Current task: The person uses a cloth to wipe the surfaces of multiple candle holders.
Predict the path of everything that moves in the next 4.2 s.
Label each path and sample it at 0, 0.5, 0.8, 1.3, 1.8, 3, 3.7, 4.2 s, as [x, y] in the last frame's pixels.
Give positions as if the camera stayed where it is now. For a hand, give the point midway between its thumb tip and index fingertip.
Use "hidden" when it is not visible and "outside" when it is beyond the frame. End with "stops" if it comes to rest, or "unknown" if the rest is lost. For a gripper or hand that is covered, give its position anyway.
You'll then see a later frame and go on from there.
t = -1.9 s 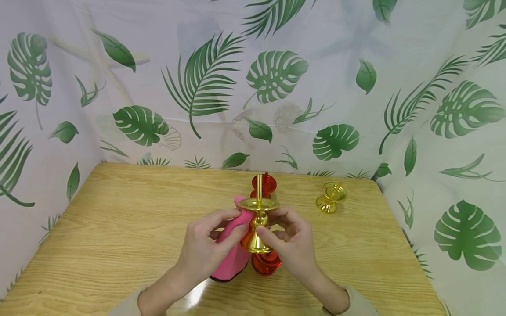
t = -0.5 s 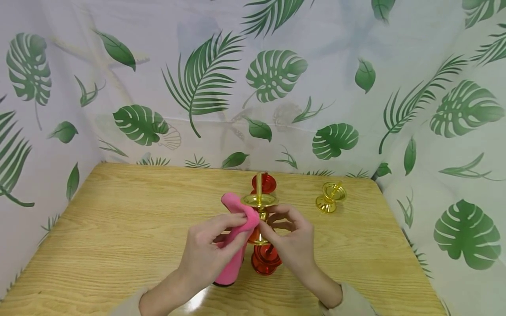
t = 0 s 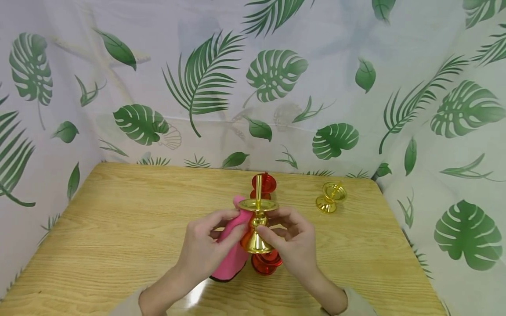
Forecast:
pink cloth: [232, 246] [230, 239] [229, 237] [227, 239] [228, 241] [202, 232] [201, 229] [198, 230]
gold candle holder: [259, 222] [251, 208] [253, 207] [252, 209] [256, 211] [265, 206] [261, 213] [261, 214]
left hand: [253, 217] [252, 214] [252, 216] [251, 215] [249, 217] [215, 205] [212, 202] [209, 204]
right hand: [270, 216] [266, 212] [267, 210] [266, 209] [267, 205] [277, 200] [272, 209] [283, 205]

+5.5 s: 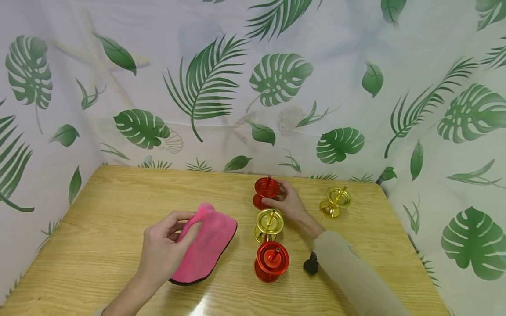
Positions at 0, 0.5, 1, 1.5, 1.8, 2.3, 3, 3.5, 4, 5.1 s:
pink cloth: [202, 245] [202, 243] [203, 244] [204, 244] [206, 243] [211, 243] [227, 251] [234, 246] [238, 249] [231, 266]
red candle holder: [266, 193] [274, 191] [289, 189] [303, 191] [304, 200] [294, 224] [269, 246] [264, 250] [266, 254] [269, 251]
left hand: [214, 217] [213, 215] [214, 215] [215, 216] [216, 215] [221, 214] [241, 225] [256, 242] [260, 251] [252, 251]
right hand: [274, 187] [280, 184] [294, 181] [306, 182] [305, 191] [288, 215] [269, 235] [262, 240] [261, 243] [267, 241]

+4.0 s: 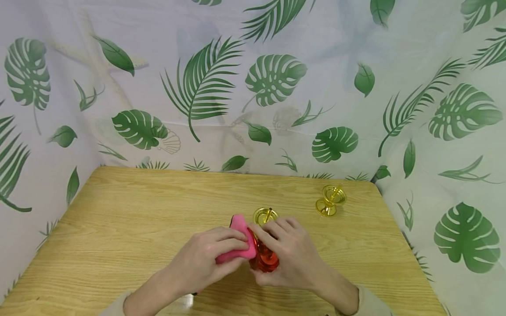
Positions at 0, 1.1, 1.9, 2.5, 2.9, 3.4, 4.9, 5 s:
pink cloth: [235, 246] [228, 262] [224, 265] [243, 241] [245, 239] [228, 264] [226, 262] [227, 257]
left hand: [256, 247] [248, 247] [258, 234] [260, 245] [260, 248] [249, 245] [250, 241] [252, 242]

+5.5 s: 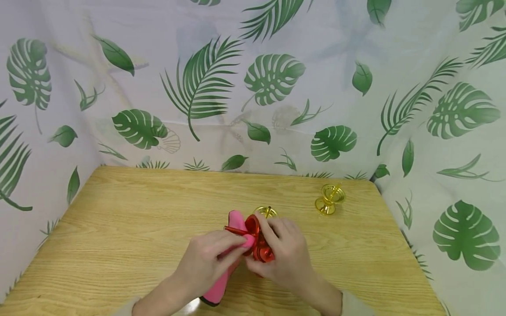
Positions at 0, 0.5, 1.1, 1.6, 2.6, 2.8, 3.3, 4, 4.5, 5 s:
pink cloth: [225, 259] [225, 263] [227, 268] [222, 256] [236, 235] [234, 232] [227, 262] [224, 262] [224, 261] [225, 254]
left hand: [257, 240] [258, 242] [251, 238] [241, 229] [254, 245] [254, 244] [254, 241] [246, 232] [248, 231] [244, 226]
right hand: [258, 225] [259, 223] [258, 227] [260, 227] [258, 236] [256, 235] [258, 227] [260, 227] [260, 224] [266, 227]

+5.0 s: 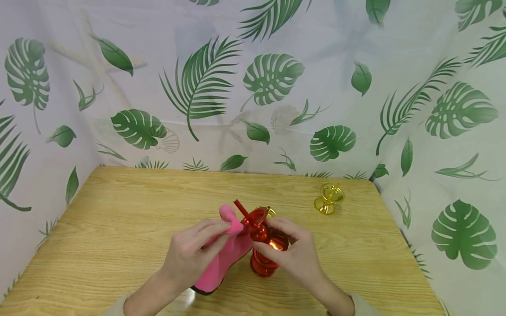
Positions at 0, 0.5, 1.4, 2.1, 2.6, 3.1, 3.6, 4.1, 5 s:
pink cloth: [224, 255] [226, 257] [228, 261] [230, 256] [230, 258] [233, 262] [230, 263] [222, 263] [203, 238]
red candle holder: [262, 233] [260, 229] [260, 229] [260, 231] [261, 228] [262, 228] [263, 227] [269, 219] [268, 231]
left hand: [243, 226] [246, 229] [255, 227] [250, 226] [255, 226] [258, 228] [254, 228] [242, 229] [220, 207]
right hand: [265, 227] [266, 220] [263, 222] [266, 222] [266, 222] [268, 222] [269, 221] [273, 215] [275, 227]

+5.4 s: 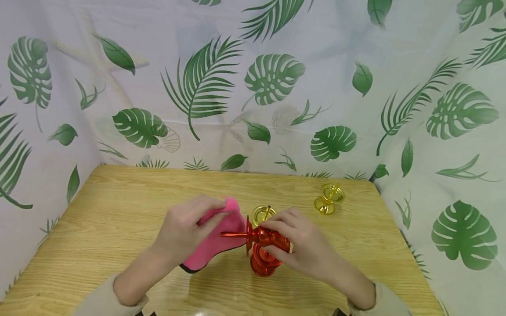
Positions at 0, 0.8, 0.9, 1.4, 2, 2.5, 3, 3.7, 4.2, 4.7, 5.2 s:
pink cloth: [214, 236] [240, 229] [240, 230] [243, 230] [228, 225] [235, 231] [224, 249] [236, 228] [230, 227] [236, 229] [214, 251]
red candle holder: [262, 236] [262, 244] [262, 245] [259, 246] [261, 240] [258, 248] [256, 254] [262, 247] [263, 242] [260, 247] [254, 249]
left hand: [238, 208] [258, 231] [258, 232] [255, 238] [249, 249] [250, 243] [253, 237] [254, 247] [252, 253] [251, 245] [237, 225]
right hand: [269, 231] [268, 235] [267, 235] [265, 237] [259, 235] [259, 239] [262, 243] [262, 240] [261, 237] [260, 239] [260, 241]

